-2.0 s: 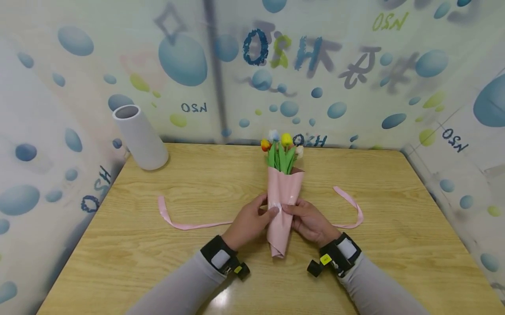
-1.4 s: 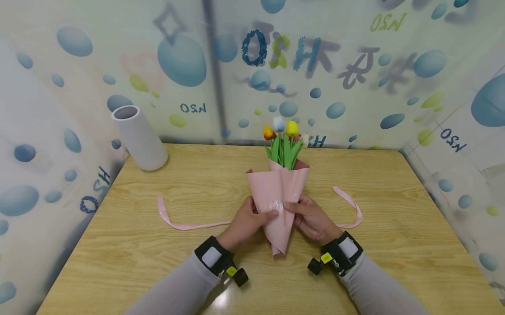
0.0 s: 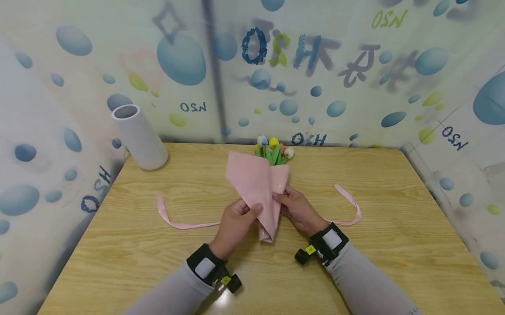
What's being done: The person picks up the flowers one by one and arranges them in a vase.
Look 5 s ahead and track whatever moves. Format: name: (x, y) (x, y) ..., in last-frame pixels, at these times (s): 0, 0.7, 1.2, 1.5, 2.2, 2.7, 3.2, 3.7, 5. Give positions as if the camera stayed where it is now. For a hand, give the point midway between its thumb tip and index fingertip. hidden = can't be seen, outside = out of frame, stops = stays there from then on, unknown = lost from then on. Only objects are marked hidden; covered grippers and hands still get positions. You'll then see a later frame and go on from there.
pink wrapping paper: (263, 190) (269, 199) (276, 204) (275, 207) (275, 204) (275, 207) stops
orange-red tulip: (260, 156) (261, 176) stops
left hand: (259, 205) (285, 224) (290, 240) (290, 246) (282, 233) (266, 222) (246, 227) (238, 221) (224, 209)
right hand: (269, 189) (298, 173) (339, 163) (304, 196) (292, 224) (291, 225) (290, 225) (291, 221) (312, 211)

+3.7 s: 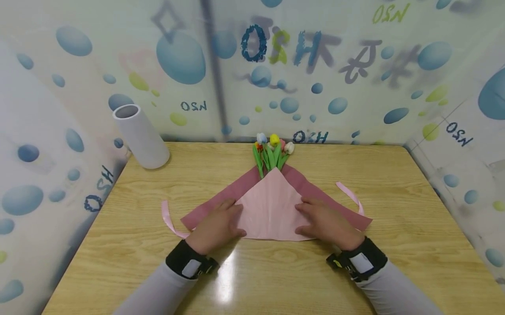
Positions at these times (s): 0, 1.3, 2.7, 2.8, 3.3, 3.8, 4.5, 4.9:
pink wrapping paper: (275, 207) (277, 208) (281, 220) (281, 221) (283, 218) (284, 214) (286, 211) (287, 209)
bunch of pastel tulips: (273, 160) (273, 160) (273, 160) (273, 160) (279, 168) (281, 167) stops
left hand: (239, 219) (225, 208) (230, 202) (231, 201) (234, 200) (236, 196) (238, 192) (240, 191)
right hand: (292, 219) (314, 209) (316, 209) (316, 208) (317, 203) (319, 200) (321, 196) (322, 194)

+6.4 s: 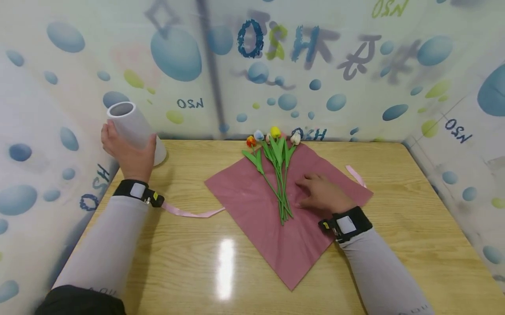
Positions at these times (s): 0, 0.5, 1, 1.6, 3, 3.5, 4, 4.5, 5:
pink wrapping paper: (287, 206) (287, 206) (287, 206) (287, 206) (301, 213) (309, 216) (315, 217) (319, 216) (321, 216)
pink ribbon: (218, 211) (218, 211) (218, 211) (218, 211) (223, 222) (229, 223) (235, 222) (239, 220) (241, 219)
white ceramic vase: (137, 134) (137, 134) (138, 135) (142, 140) (164, 157) (178, 164) (190, 170) (205, 179) (219, 188)
orange-red tulip: (262, 172) (262, 172) (262, 172) (262, 172) (272, 178) (279, 180) (285, 182) (288, 181) (290, 180)
yellow tulip: (279, 166) (279, 166) (279, 166) (279, 166) (290, 172) (297, 173) (303, 175) (307, 174) (308, 174)
bunch of pastel tulips: (281, 164) (281, 164) (281, 164) (281, 164) (289, 169) (295, 171) (302, 173) (305, 173) (306, 172)
left hand: (129, 126) (126, 131) (130, 132) (134, 137) (157, 155) (171, 163) (184, 168) (199, 178) (212, 188)
right hand: (292, 193) (292, 193) (292, 193) (292, 192) (306, 201) (314, 204) (320, 205) (325, 205) (325, 206)

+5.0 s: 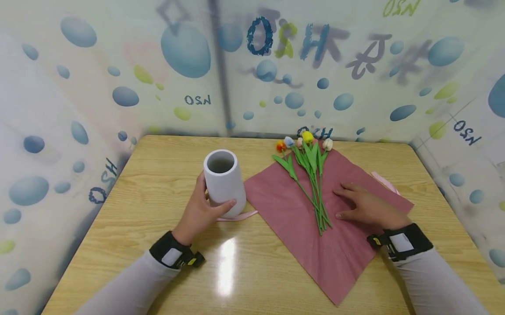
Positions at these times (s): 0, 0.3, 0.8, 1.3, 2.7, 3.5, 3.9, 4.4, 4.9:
white ceramic vase: (226, 185) (230, 188) (238, 191) stops
left hand: (220, 184) (226, 187) (233, 190) stops
right hand: (330, 204) (334, 205) (335, 204) (334, 204) (296, 182) (299, 189) (298, 189) (299, 184) (298, 177)

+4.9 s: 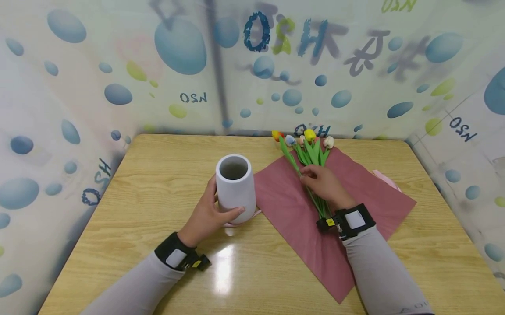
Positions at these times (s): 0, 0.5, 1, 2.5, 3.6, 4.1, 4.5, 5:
orange-red tulip: (299, 172) (300, 163) (301, 160) (307, 135) (267, 127) (249, 135) (241, 144) (236, 159)
right hand: (296, 175) (296, 166) (297, 164) (303, 133) (252, 141) (240, 154) (237, 159) (237, 160)

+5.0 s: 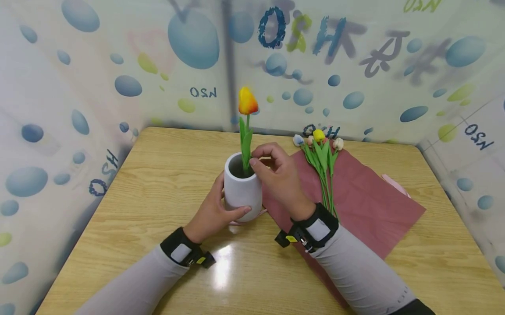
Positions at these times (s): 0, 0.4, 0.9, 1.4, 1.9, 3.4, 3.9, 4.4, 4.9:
right hand: (248, 158) (249, 159) (270, 158) (307, 147) (322, 150) (319, 179) (319, 179) (319, 177) (322, 171)

